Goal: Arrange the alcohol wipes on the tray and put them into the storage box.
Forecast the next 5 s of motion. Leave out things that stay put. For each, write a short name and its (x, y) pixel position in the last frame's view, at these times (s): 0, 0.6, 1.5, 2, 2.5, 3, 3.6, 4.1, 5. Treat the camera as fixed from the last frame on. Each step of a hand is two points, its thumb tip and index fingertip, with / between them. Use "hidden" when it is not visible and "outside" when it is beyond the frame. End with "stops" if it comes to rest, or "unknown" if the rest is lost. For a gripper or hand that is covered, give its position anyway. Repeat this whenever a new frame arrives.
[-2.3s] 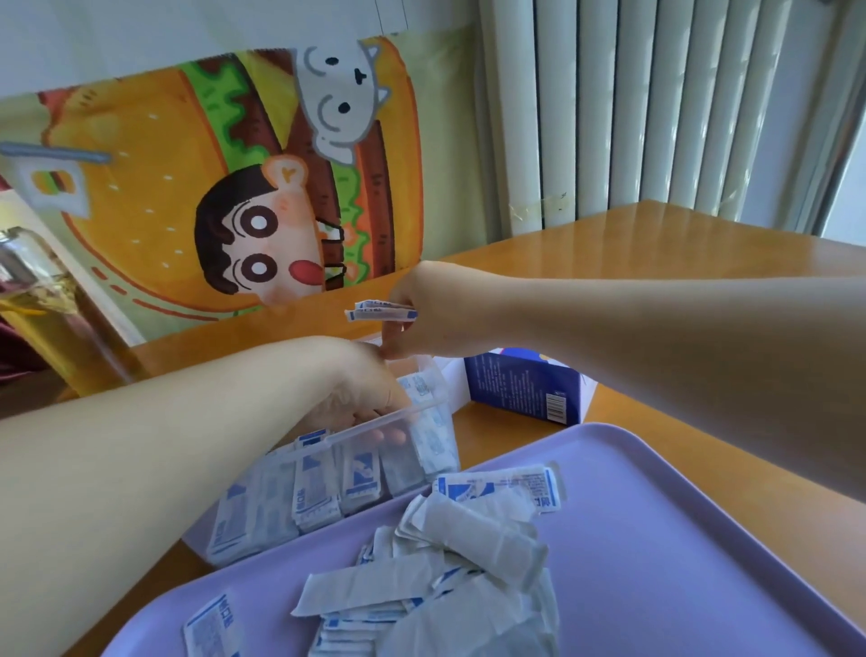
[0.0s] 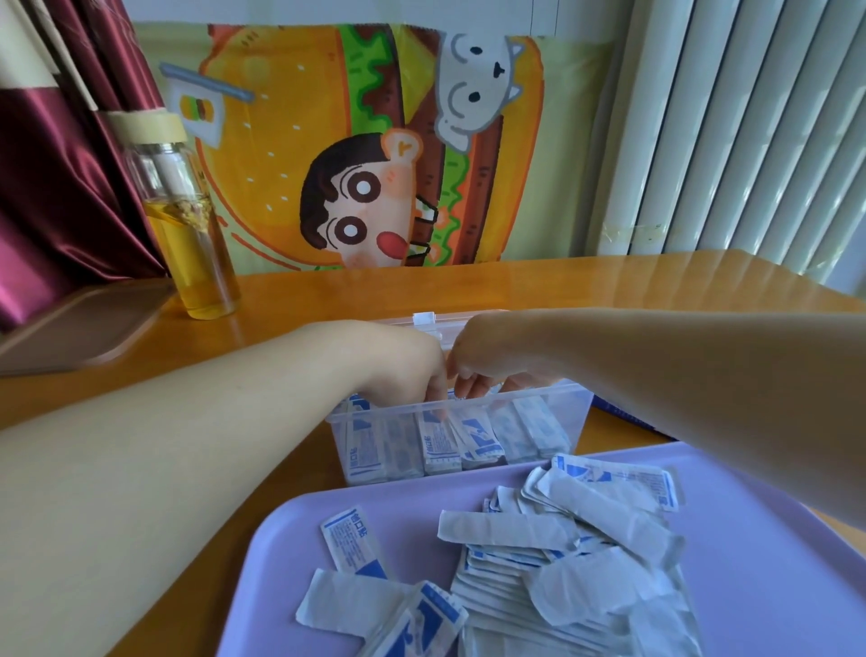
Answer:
small stack of alcohol wipes: (474, 427) (473, 423) (478, 427) (459, 389) stops
bunch of blue-and-white alcohol wipes: (417, 629) (417, 629) (417, 629) (417, 629) outside (283, 428) (225, 435) (219, 468) (237, 478)
white-backed alcohol wipe packet: (355, 604) (355, 604) (355, 604) (355, 604) (355, 604) (355, 604) (337, 560) (319, 512) (225, 473)
blue-printed alcohol wipe packet: (355, 549) (355, 549) (355, 549) (355, 549) (355, 549) (355, 549) (355, 549) (355, 549) (371, 568)
left hand: (426, 396)/(438, 407) (418, 396)/(451, 405) (421, 404)/(446, 422) (408, 422)/(452, 427) outside (312, 423)/(317, 412) (229, 406)/(223, 384) (186, 390)/(252, 380) (207, 401)/(239, 395)
right hand: (458, 368)/(444, 387) (459, 354)/(444, 373) (450, 365)/(439, 388) (548, 481)/(536, 492) outside (410, 585)/(386, 552) (373, 564)/(358, 589) (337, 469)/(300, 488) (353, 610)/(354, 532)

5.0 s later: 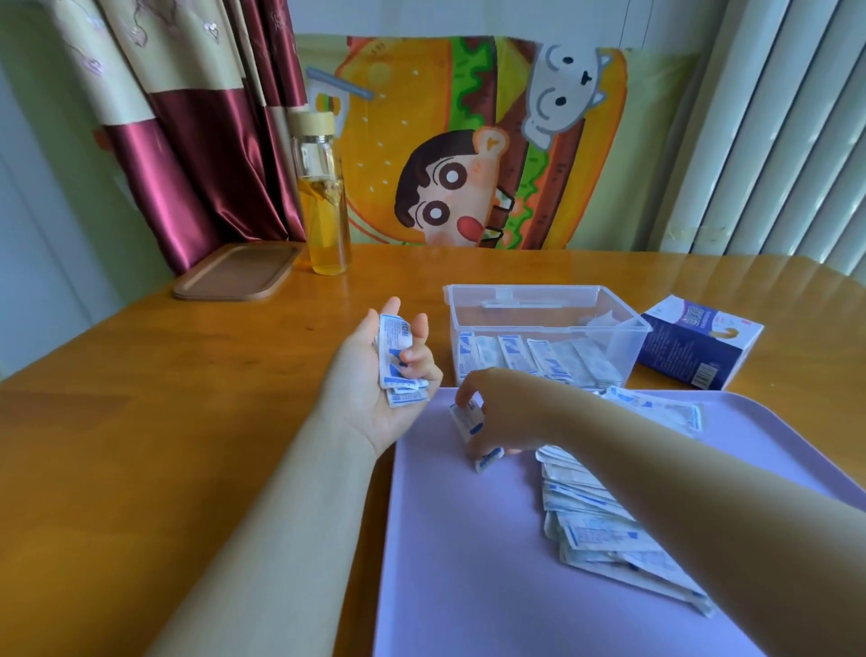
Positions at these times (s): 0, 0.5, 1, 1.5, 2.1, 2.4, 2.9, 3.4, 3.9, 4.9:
bunch of blue-and-white alcohol wipes: (399, 362) (465, 393) (512, 436) (531, 432) (552, 319) (584, 245) (560, 300) (545, 338) (550, 358) (550, 358)
blue-printed alcohol wipe packet: (476, 433) (464, 376) hidden hidden hidden hidden hidden hidden hidden hidden
left hand: (388, 310)/(410, 307) (427, 312)/(497, 338) (534, 375)/(539, 382) (553, 392)/(559, 403) (553, 330)/(570, 343) (570, 261)/(592, 273) (512, 314)/(512, 297) (514, 322)/(513, 305) (514, 322)/(512, 307) (521, 329)/(518, 308)
right hand: (469, 449)/(465, 412) (464, 352)/(444, 355) (486, 518)/(470, 317) (504, 485)/(478, 325) (554, 312)/(560, 313) (558, 261)/(554, 267) (563, 304)/(563, 304) (558, 343)/(554, 339) (559, 342)/(552, 336) (619, 330)/(608, 335)

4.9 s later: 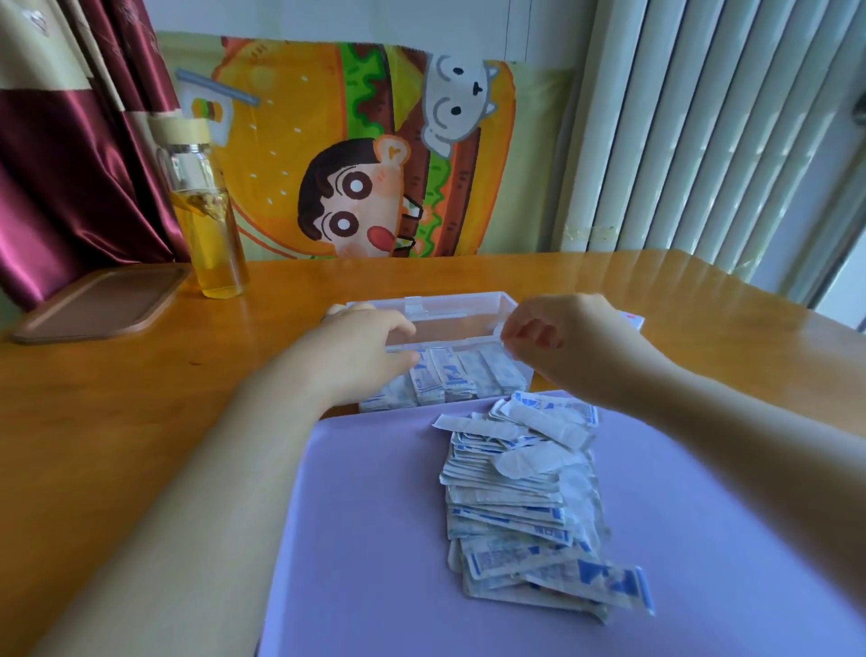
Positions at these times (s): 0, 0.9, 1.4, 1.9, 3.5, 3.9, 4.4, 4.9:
few overlapping alcohol wipe packets: (549, 424) (580, 397) (495, 414) (493, 446) (417, 443) (398, 440) (417, 453) (391, 444)
white-backed alcohol wipe packet: (479, 427) (507, 438) (425, 444) (448, 478) hidden hidden hidden hidden
blue-printed alcohol wipe packet: (558, 408) hidden hidden hidden (554, 405) (554, 404) (520, 374) (401, 427)
left hand: (419, 346)/(417, 323) (494, 467)/(502, 437) (444, 411)/(474, 416) (497, 455)/(502, 452) (443, 416)/(461, 405) (429, 415)/(445, 387) (438, 371)/(470, 384) (397, 373)/(428, 369)
right hand: (512, 340)/(502, 345) (571, 417)/(571, 432) (500, 403)/(512, 405) (491, 436)/(486, 443) (569, 404)/(566, 394) (562, 416)/(570, 408) (536, 376)/(546, 407) (475, 394)/(482, 422)

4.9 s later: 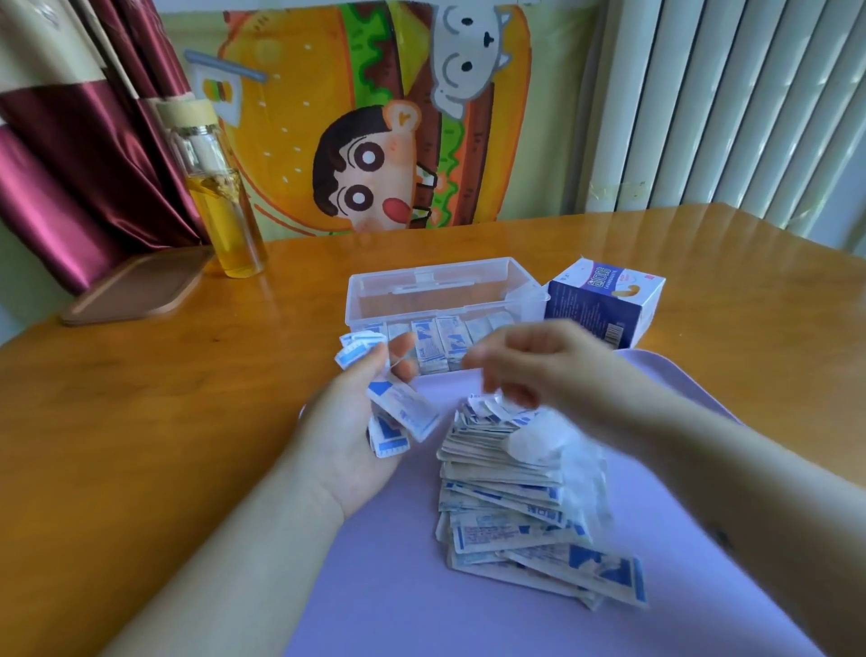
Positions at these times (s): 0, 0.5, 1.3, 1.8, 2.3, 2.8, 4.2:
few overlapping alcohol wipe packets: (383, 410) (388, 413) (398, 399) (341, 376) (327, 376) (362, 397) (334, 388)
blue-printed alcohol wipe packet: (392, 394) (398, 417) hidden hidden hidden hidden hidden
pale patterned wipe packet: hidden (564, 382) (442, 347) (405, 452) (334, 526) stops
small bunch of alcohol wipe packets: (531, 397) (531, 397) hidden hidden (531, 391) (466, 352) (466, 352)
left hand: (389, 342)/(418, 336) (406, 355)/(436, 348) (407, 325)/(435, 338) (361, 321)/(374, 311) (350, 326)/(366, 317) (410, 352)/(405, 355) (379, 351)/(366, 336)
right hand: (461, 360)/(470, 388) (583, 393)/(577, 377) (503, 342)/(483, 347) (418, 435)/(388, 413) (530, 392)/(512, 385) (465, 381)/(469, 372) (470, 360)/(462, 360)

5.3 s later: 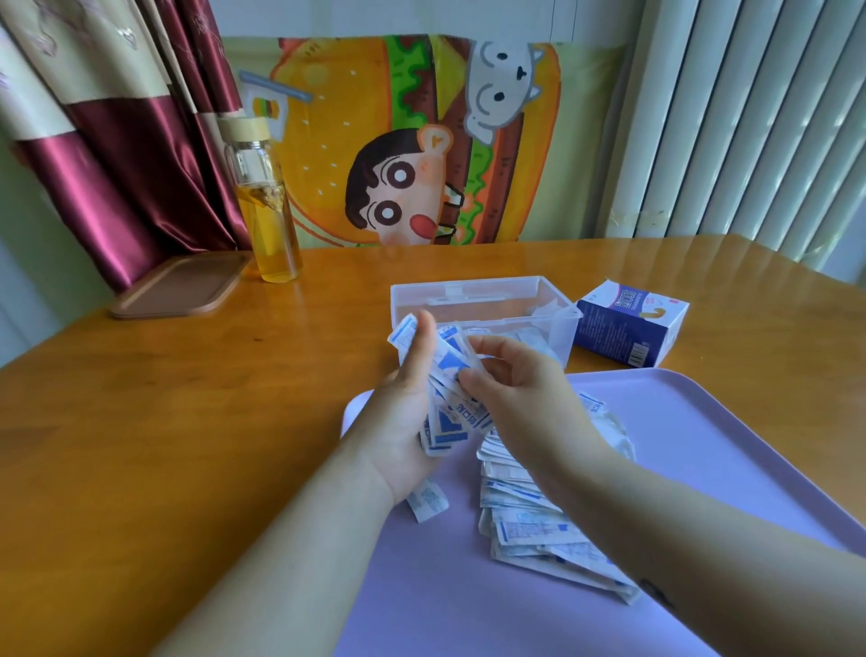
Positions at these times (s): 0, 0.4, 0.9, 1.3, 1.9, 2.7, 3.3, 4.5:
few overlapping alcohol wipe packets: (436, 390) (423, 399) (426, 402) (430, 399) (419, 393) (432, 391) (434, 384) (403, 303)
left hand: (427, 310)/(492, 338) (433, 352)/(452, 346) (442, 358)/(452, 363) (458, 386)/(456, 362) (436, 347)/(444, 357) (451, 351)/(445, 321) (457, 381)/(431, 308) (418, 305)/(436, 296)
right hand: (461, 370)/(443, 344) (449, 417)/(425, 349) (453, 424)/(427, 395) (452, 401)/(424, 371) (451, 399)/(450, 418) (436, 448)/(448, 419) (480, 360)/(462, 335) (403, 299)/(403, 314)

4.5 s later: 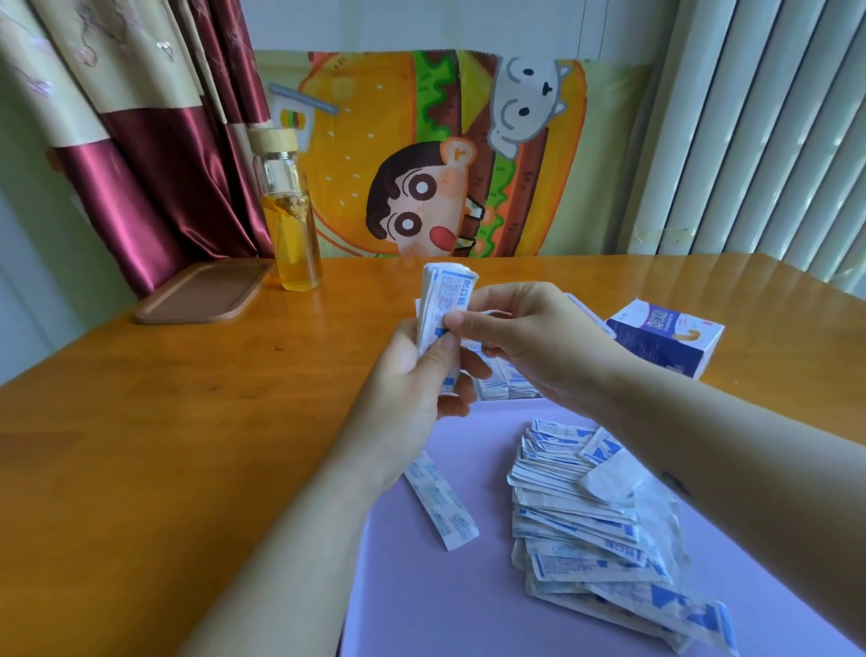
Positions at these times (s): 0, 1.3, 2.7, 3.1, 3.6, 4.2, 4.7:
few overlapping alcohol wipe packets: (442, 322) (439, 358) (455, 374) (455, 374) hidden hidden hidden
white-backed alcohol wipe packet: (616, 475) (616, 475) (623, 449) (536, 403) (464, 389) stops
left hand: (454, 323)/(473, 315) (407, 376)/(427, 321) (405, 357)/(448, 342) (558, 374)/(591, 393) (476, 374)/(504, 350) stops
right hand: (439, 317)/(439, 332) (448, 352)/(463, 357) (641, 440)/(618, 443) (547, 390)/(546, 397) (598, 442)/(586, 434) (571, 468)/(552, 424) (572, 429)/(554, 421)

